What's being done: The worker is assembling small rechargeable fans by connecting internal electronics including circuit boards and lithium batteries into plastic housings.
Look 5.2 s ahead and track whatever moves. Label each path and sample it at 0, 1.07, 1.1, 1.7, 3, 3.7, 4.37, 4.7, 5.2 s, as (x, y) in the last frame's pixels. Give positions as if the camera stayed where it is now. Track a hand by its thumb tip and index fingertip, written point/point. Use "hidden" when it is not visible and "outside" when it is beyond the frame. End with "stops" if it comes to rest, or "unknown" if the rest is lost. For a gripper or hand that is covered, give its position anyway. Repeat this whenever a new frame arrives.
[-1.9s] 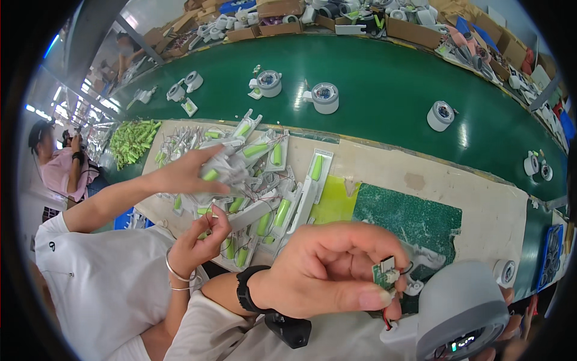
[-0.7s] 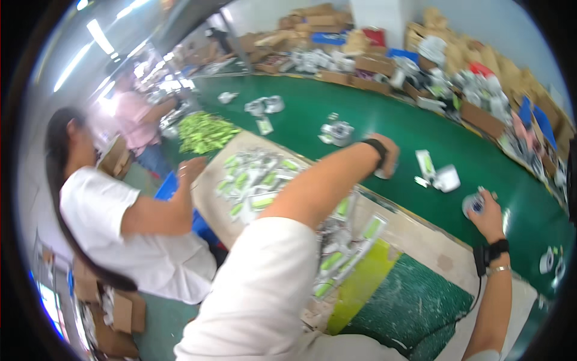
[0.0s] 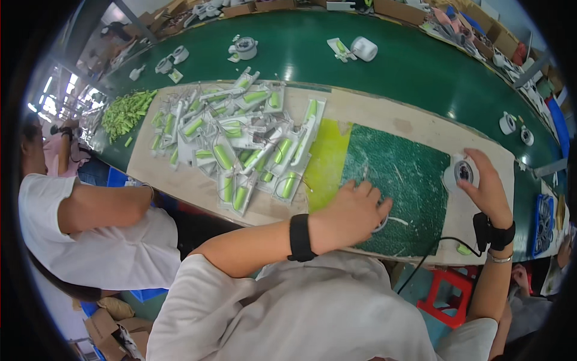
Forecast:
white fan head with wired circuit board: (377, 219) (377, 214) (377, 214) (377, 214) (377, 239) (392, 230) (390, 231) (387, 233) (386, 235)
white handle shell with green battery: hidden (363, 178) (363, 178) (412, 203) (403, 217) (404, 195) (404, 200) (405, 200) (401, 207)
left hand: (369, 227)/(384, 207) (352, 194)/(360, 189) (353, 196)/(361, 190) (364, 166)/(362, 158) (399, 208)/(408, 195) (388, 203)/(398, 189) (391, 205)/(399, 194) (394, 206)/(406, 196) (388, 205)/(398, 189)
right hand: (463, 184)/(467, 156) (388, 175)/(393, 162) (387, 174)/(391, 161) (429, 200)/(434, 196) (411, 213)/(407, 210) (409, 206)/(406, 201) (407, 210)/(408, 207) (402, 216)/(405, 208) (414, 210)/(420, 200)

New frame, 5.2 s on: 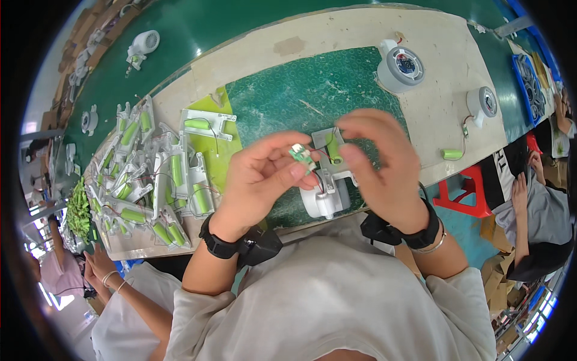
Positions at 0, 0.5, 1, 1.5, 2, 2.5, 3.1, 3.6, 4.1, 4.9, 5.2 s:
white fan head with wired circuit board: (325, 199) (325, 197) (258, 272) (267, 266) (311, 51) outside (195, 4) stops
white fan head with wired circuit board: outside outside outside outside outside outside outside (313, 185) (315, 196) (309, 170) (306, 173)
white handle shell with green battery: (331, 150) (297, 149) (210, 212) (202, 196) (262, 42) outside outside stops
white handle shell with green battery: (206, 125) (206, 125) (206, 125) (206, 125) (206, 125) (206, 125) (206, 125) (206, 125) (200, 124) (285, 121) (289, 120)
left hand: (301, 166)/(306, 135) (277, 181)/(280, 146) (128, 251)/(147, 223) (105, 268)/(70, 234) outside outside outside (254, 171)/(274, 161) (275, 214)/(266, 200) (272, 150)/(285, 147) (274, 156)/(286, 156)
right hand: (343, 152)/(344, 136) (331, 218)/(329, 164) (335, 322)/(325, 324) (385, 349)/outside (323, 62)/outside outside outside (326, 218)/(296, 218) (230, 142)/(228, 138) (303, 148)/(302, 141) (301, 155)/(301, 150)

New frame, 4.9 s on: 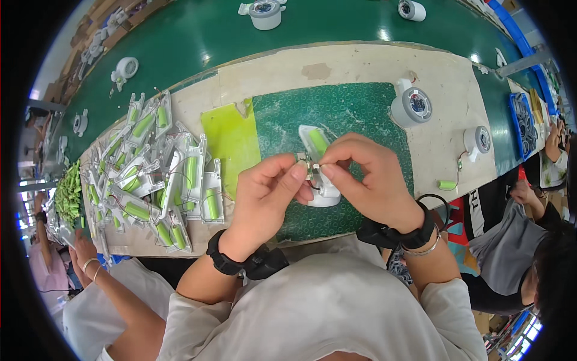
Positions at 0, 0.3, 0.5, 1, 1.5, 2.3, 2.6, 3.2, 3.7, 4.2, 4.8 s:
white fan head with wired circuit board: (323, 190) (320, 192) (318, 192) (319, 198) (322, 210) (310, 198) (320, 221) (244, 284) (265, 258) (231, 101) (213, 27)
white handle shell with green battery: (317, 143) (323, 142) (333, 138) (345, 150) (345, 164) (290, 160) (268, 198) (194, 238) (205, 207) (198, 73) (232, 15)
left hand: (299, 167)/(309, 166) (301, 173)/(310, 174) (304, 177)/(305, 174) (311, 181)/(314, 177) (319, 182)/(322, 177) (256, 194)/(277, 160) (236, 233)/(232, 194) (231, 259)/(206, 202) (172, 302)/(127, 202) outside outside
right hand: (328, 169)/(328, 162) (326, 175)/(327, 171) (332, 175)/(331, 174) (331, 184)/(332, 175) (333, 192)/(331, 183) (334, 192)/(310, 165) (345, 257)/(381, 176) (361, 325)/(412, 336) (376, 291)/(475, 251) (405, 139)/(460, 33) (378, 27)/(367, 7)

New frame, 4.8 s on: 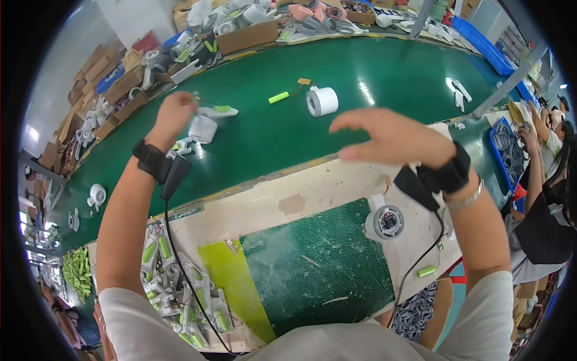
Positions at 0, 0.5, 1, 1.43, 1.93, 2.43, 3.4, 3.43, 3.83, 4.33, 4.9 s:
white fan head with wired circuit board: (203, 129) (178, 125) stops
white fan head with wired board and green battery: (322, 101) (324, 113) (383, 180) (412, 340) outside outside outside outside outside (101, 346) hidden
white handle shell with green battery: (219, 111) (186, 107) stops
left hand: (203, 100)/(198, 91) (307, 100)/(313, 81) (302, 151)/(304, 130) (302, 329)/(299, 326) outside outside outside outside outside/(106, 349) (108, 353)/(100, 347) (90, 310)/(88, 308)
right hand: (348, 156)/(338, 128) (336, 128)/(319, 98) (407, 225)/(367, 146) outside/(403, 340) unknown

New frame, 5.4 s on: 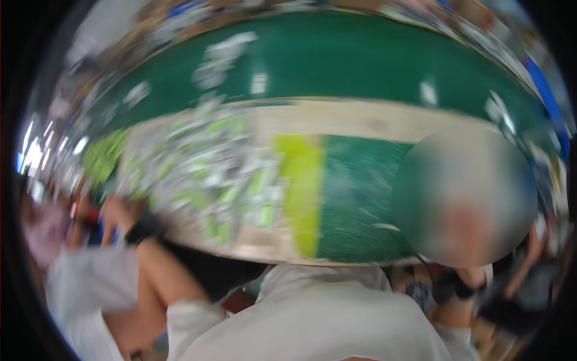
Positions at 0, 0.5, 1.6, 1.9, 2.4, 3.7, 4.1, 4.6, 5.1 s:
white fan head with wired circuit board: (443, 166) (443, 166) (364, 236) (359, 233) (365, 225) (376, 237) (364, 239) (366, 241) (365, 246)
white handle shell with green battery: (253, 187) (253, 187) (256, 188) (271, 192) (407, 184) (401, 213) (388, 189) (388, 197) (385, 210)
left hand: (125, 205)/(118, 208) (82, 195)/(83, 203) (336, 268)/(338, 256) (339, 271)/(335, 258) (357, 242)/(345, 237) (383, 220)/(387, 224) (363, 217)/(371, 218) (363, 228)/(366, 224) (366, 226)/(368, 219)
right hand: (456, 221)/(449, 212) (454, 185)/(465, 171) (257, 187)/(253, 177) (272, 175)/(264, 172) (414, 165)/(411, 164) (414, 212)/(413, 212) (384, 216)/(384, 212) (378, 226)/(379, 223) (378, 232)/(378, 226)

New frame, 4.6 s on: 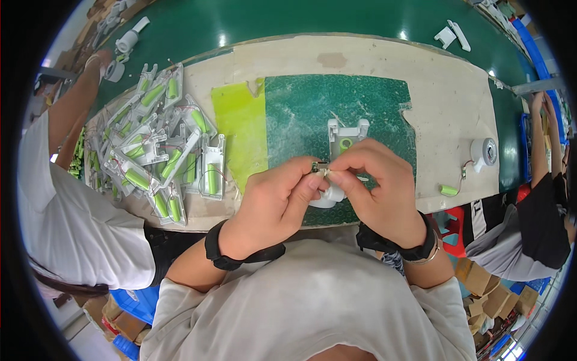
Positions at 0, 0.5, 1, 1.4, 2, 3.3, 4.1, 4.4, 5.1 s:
white fan head with wired circuit board: (326, 193) (326, 199) (321, 189) (328, 191) (295, 251) (243, 77) outside stops
white handle shell with green battery: (347, 138) (347, 154) (337, 140) (326, 129) (234, 186) (208, 19) (219, 3) stops
left hand: (315, 177)/(320, 172) (320, 175)/(322, 166) (316, 167)/(325, 140) (297, 174)/(320, 144) (208, 219)/(179, 227) (135, 9)/outside outside (383, 172)/(389, 150) (160, 84)/(155, 65)
right hand: (334, 173)/(334, 170) (334, 182)/(333, 174) (357, 168)/(362, 153) (335, 196)/(320, 161) (433, 295)/(460, 287) (367, 123)/(433, 31) (409, 151)/(406, 120) (406, 188)/(402, 160) (355, 207)/(351, 173)

